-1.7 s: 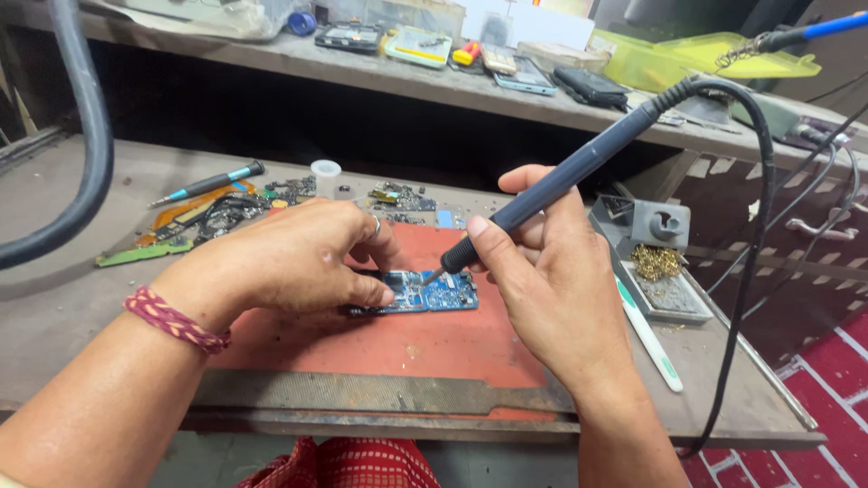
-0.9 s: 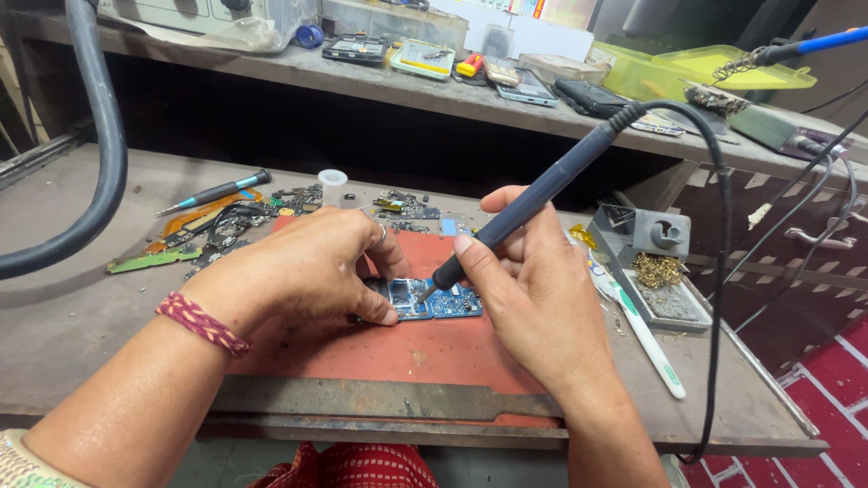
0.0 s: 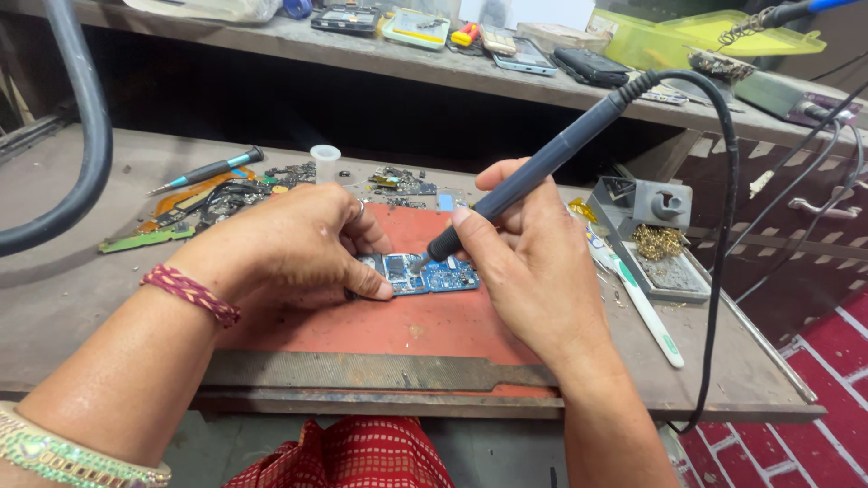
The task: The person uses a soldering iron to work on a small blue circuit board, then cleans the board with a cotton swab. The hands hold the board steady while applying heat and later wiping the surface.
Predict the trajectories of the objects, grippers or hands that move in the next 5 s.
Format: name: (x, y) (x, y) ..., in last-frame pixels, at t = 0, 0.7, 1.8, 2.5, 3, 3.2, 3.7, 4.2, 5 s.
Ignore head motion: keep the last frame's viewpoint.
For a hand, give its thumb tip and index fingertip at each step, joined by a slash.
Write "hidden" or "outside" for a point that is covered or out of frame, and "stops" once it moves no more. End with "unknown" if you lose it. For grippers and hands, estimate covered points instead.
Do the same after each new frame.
grey-blue soldering iron: (526, 174) (525, 158) (524, 164) (543, 153) (556, 160) (566, 164) (628, 167) (728, 196) (670, 192)
small blue circuit board: (418, 274) (416, 275) (416, 276) (412, 276) (412, 276) (412, 276) (440, 282) (479, 275) (481, 276)
left hand: (388, 296)/(384, 264) (388, 299)/(381, 268) (392, 299)/(384, 272) (379, 267)/(377, 220) (360, 232)/(334, 244) (339, 249)/(346, 246) (389, 298)/(407, 255) (431, 296)/(451, 267) (437, 292)/(456, 262)
right hand: (464, 213)/(485, 183) (459, 207)/(479, 187) (461, 209)/(481, 189) (477, 190)/(493, 183) (493, 181)/(496, 189) (500, 186)/(506, 198) (556, 185)/(559, 196) (648, 199)/(651, 211) (597, 202)/(603, 218)

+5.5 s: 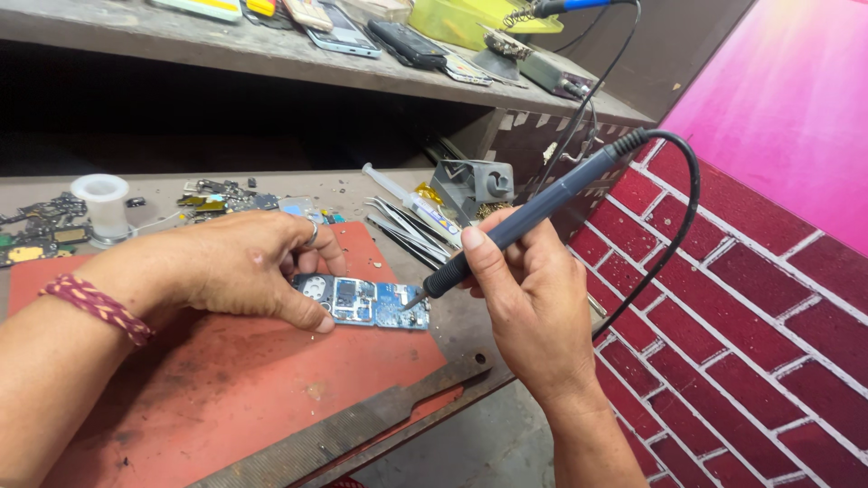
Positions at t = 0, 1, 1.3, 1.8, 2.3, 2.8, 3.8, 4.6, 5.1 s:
grey-blue soldering iron: (529, 214) (513, 216) (511, 217) (501, 215) (501, 197) (501, 186) (494, 184) (490, 182) (476, 183)
left hand: (328, 334)/(332, 290) (327, 337)/(330, 287) (328, 336)/(330, 286) (329, 333)/(333, 279) (321, 335)/(323, 287) (329, 336)/(314, 284) (336, 331)/(318, 287) (330, 334)/(314, 289) (317, 341)/(295, 291)
right hand: (469, 229)/(472, 237) (457, 231)/(461, 239) (456, 230)/(460, 238) (449, 229)/(455, 238) (447, 218)/(451, 223) (445, 212)/(449, 213) (443, 210)/(446, 216) (441, 210)/(445, 213) (423, 212)/(428, 216)

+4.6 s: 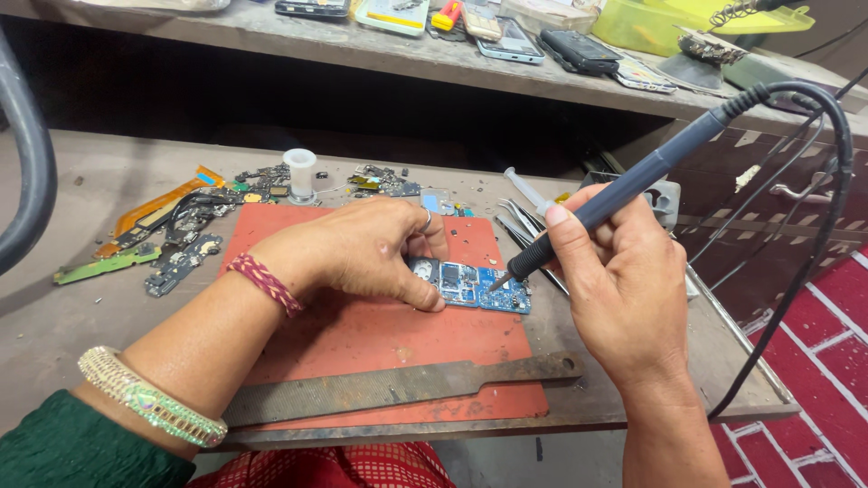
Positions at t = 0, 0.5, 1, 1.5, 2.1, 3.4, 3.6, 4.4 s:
grey-blue soldering iron: (624, 187) (604, 185) (579, 176) (583, 176) (558, 183) (580, 179) (574, 182) (588, 227)
small blue circuit board: (467, 286) (450, 284) (445, 284) (431, 272) (416, 282) stops
left hand: (430, 312)/(427, 269) (415, 313)/(410, 265) (418, 317)/(409, 267) (401, 302)/(388, 263) (388, 316)/(378, 268) (387, 315)/(379, 269) (390, 315)/(382, 267) (389, 312)/(390, 262)
right hand: (559, 210)/(564, 215) (536, 208)/(544, 215) (513, 202)/(521, 207) (517, 197)/(520, 197) (504, 200)/(504, 202) (524, 192)/(520, 197) (517, 198)/(519, 197) (560, 222)/(542, 226)

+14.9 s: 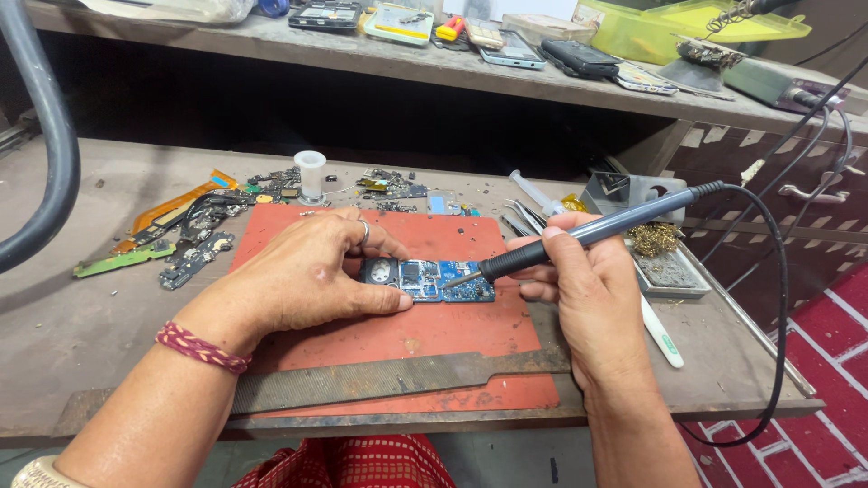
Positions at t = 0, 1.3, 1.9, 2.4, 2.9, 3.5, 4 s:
grey-blue soldering iron: (586, 235) (589, 230) (592, 203) (573, 200) (571, 206) (583, 205) (572, 205)
right hand: (558, 230)/(549, 226) (541, 229)/(549, 215) (541, 204)/(548, 195) (527, 199)/(535, 192) (528, 204)/(531, 200) (544, 198)/(542, 199) (528, 203)/(527, 205)

